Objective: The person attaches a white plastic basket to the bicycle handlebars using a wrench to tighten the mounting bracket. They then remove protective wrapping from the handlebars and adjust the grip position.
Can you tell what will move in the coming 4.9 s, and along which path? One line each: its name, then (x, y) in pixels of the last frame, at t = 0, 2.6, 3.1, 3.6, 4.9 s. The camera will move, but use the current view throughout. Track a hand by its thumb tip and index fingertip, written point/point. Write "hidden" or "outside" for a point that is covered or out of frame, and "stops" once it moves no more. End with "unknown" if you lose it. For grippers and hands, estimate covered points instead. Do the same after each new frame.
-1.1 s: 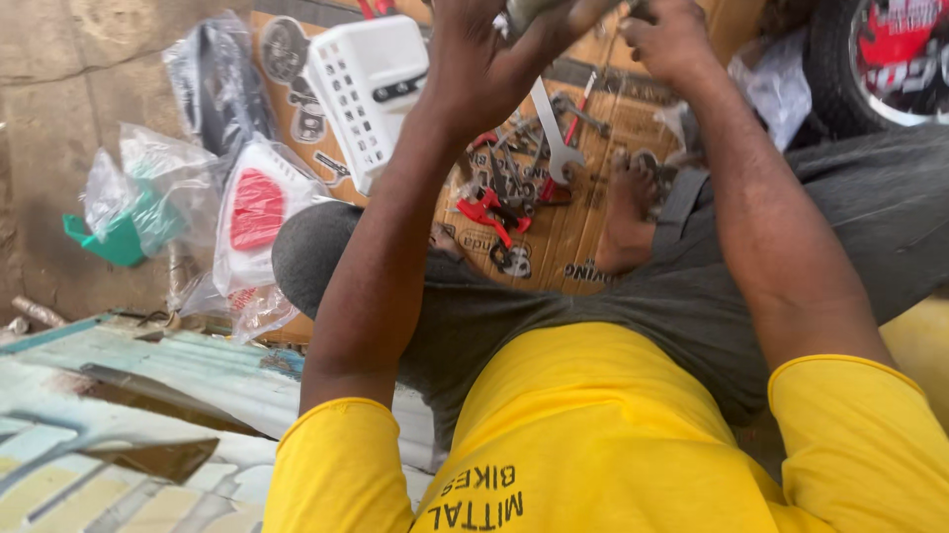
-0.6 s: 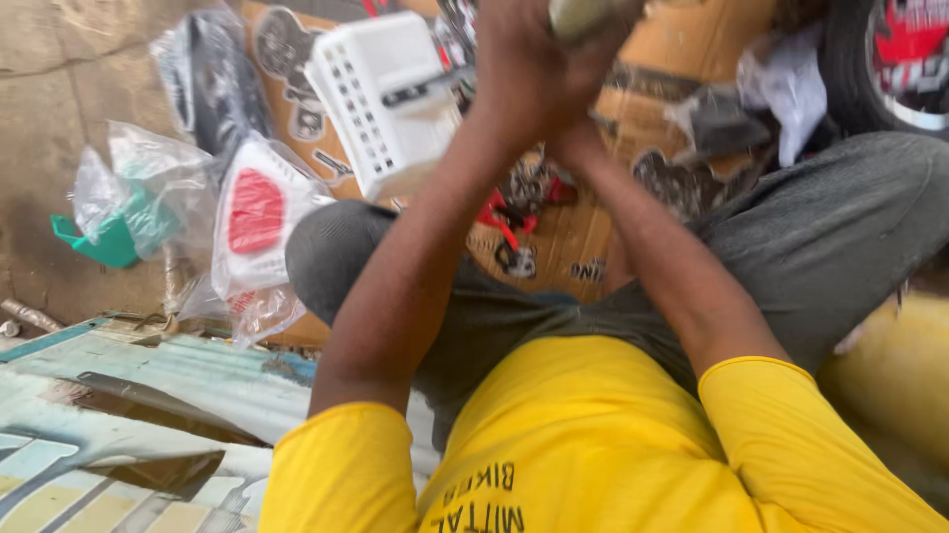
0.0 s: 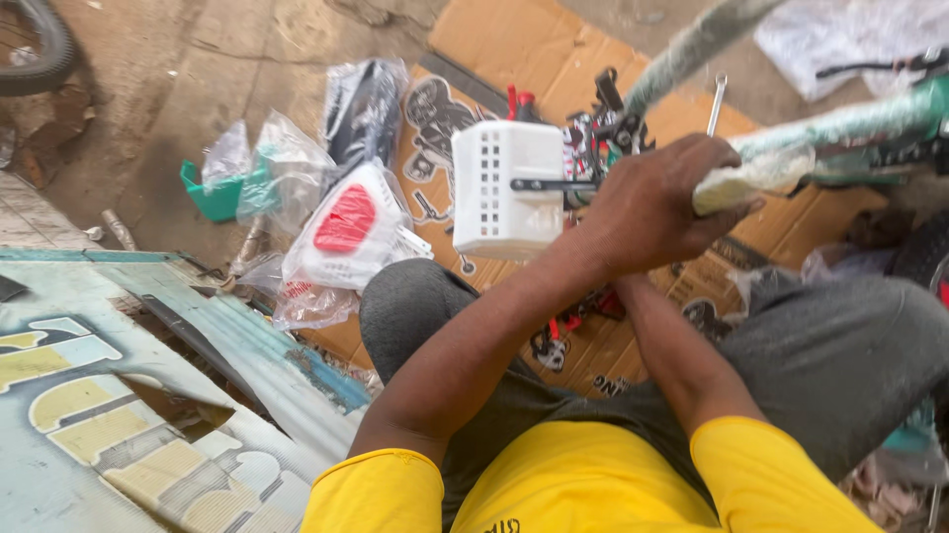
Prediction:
small steel wrench: hidden hidden (650, 232) (614, 268) (680, 133)
right hand: (581, 226)/(582, 216) (595, 241)/(585, 231) (642, 234)/(629, 226) (629, 242)/(633, 242) (639, 137)/(653, 113)

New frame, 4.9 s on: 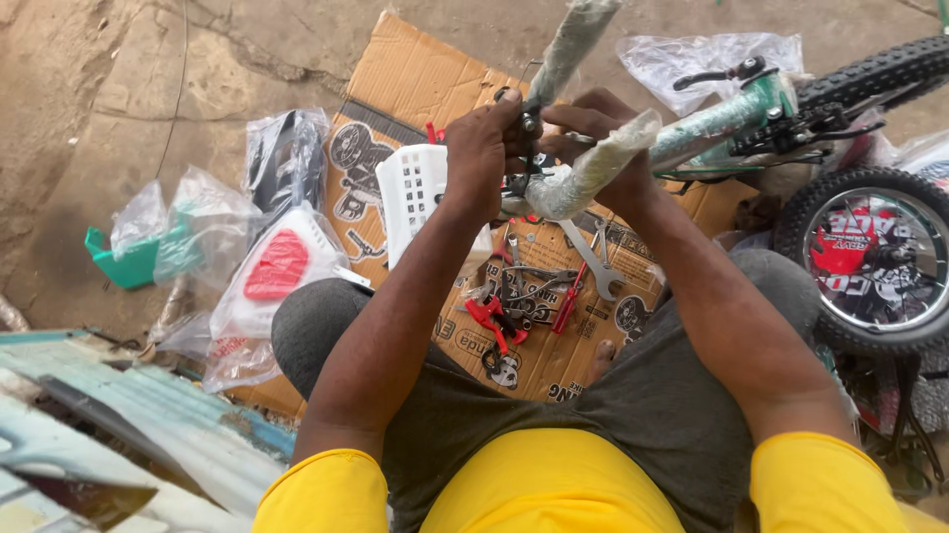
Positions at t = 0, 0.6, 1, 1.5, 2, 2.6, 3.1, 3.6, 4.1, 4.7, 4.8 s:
small steel wrench: (572, 138) (541, 146) (535, 149) (524, 159) (526, 158) (532, 156) (529, 155) (526, 155) (536, 162) stops
left hand: (511, 93)/(527, 120) (498, 104)/(511, 132) (479, 102)/(526, 114) (497, 123)/(511, 118) (500, 133)/(519, 128) (493, 128)/(519, 124) (476, 104)/(514, 121) (489, 106)/(510, 119) (493, 117)/(511, 125) (511, 79)/(526, 126) (500, 80)/(519, 114)
right hand: (540, 146)/(547, 122) (523, 133)/(526, 117) (523, 136)/(524, 118) (515, 138)/(524, 123) (512, 138)/(524, 121) (512, 139)/(524, 118) (511, 131)/(525, 118) (505, 135)/(522, 116) (516, 134)/(524, 115) (505, 153)/(526, 117) (502, 157)/(518, 127)

